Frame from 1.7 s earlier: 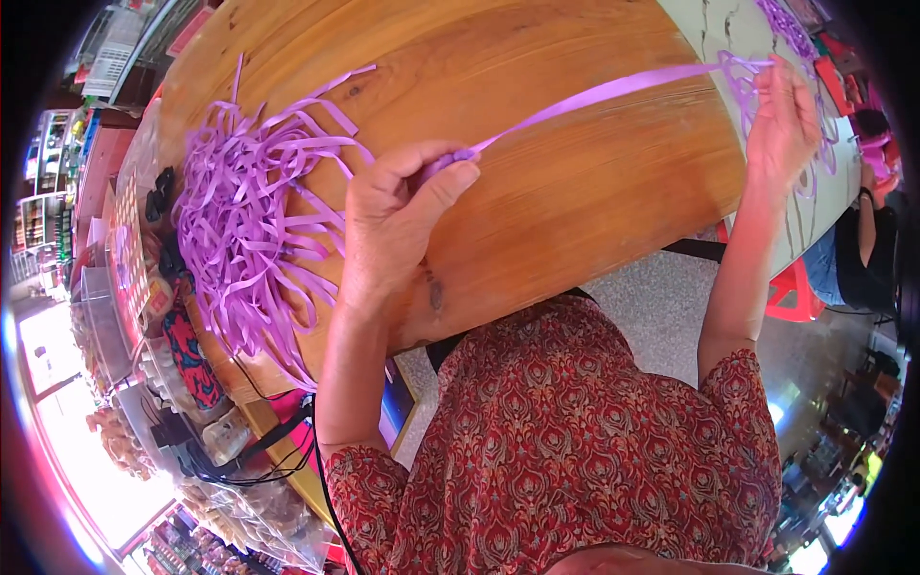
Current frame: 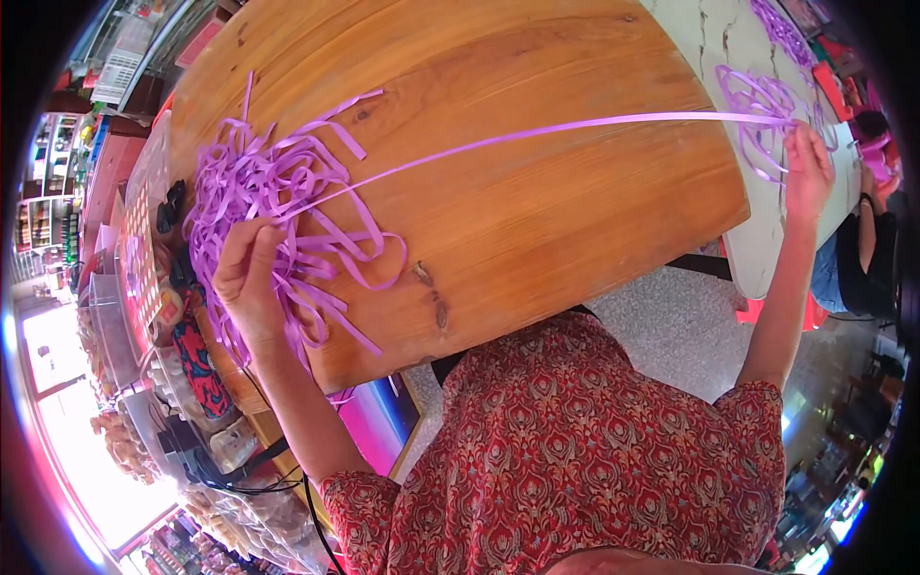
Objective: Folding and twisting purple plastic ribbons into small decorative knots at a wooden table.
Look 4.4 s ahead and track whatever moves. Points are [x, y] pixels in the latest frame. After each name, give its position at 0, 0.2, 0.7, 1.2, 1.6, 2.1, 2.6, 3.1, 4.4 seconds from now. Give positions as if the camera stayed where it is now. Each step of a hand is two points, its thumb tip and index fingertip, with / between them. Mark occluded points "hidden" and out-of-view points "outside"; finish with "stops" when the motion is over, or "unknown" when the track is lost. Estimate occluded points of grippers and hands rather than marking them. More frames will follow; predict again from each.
purple ribbon with clasp ends: [539, 131] [525, 136] [514, 188] [475, 204] [465, 204] [479, 200] [482, 200] [497, 215] [540, 183]
left hand: [270, 233]/[270, 224] [244, 245]/[248, 232] [242, 214]/[260, 213] [392, 195]/[399, 178] [429, 196]/[425, 175] [454, 193]/[448, 175] [463, 204]/[456, 184] [462, 193]/[462, 152] [400, 199]/[411, 184]
right hand: [798, 133]/[795, 120] [811, 140]/[805, 127] [793, 115]/[785, 88] [500, 157]/[476, 117] [487, 182]/[468, 152] [494, 180]/[475, 157] [492, 180]/[474, 165] [487, 175]/[473, 138] [624, 109]/[593, 82]

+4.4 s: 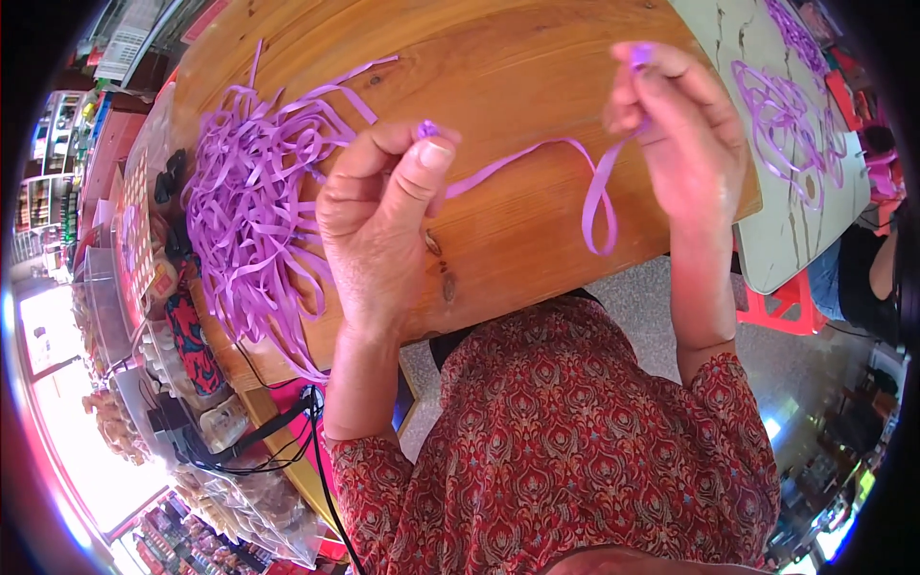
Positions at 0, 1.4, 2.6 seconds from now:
purple ribbon with clasp ends: [568, 142] [548, 202] [485, 132]
left hand: [419, 150]/[431, 136] [510, 176]/[499, 154] [499, 201]/[517, 193]
right hand: [653, 80]/[622, 51] [528, 166]/[527, 143] [526, 196]/[518, 177]

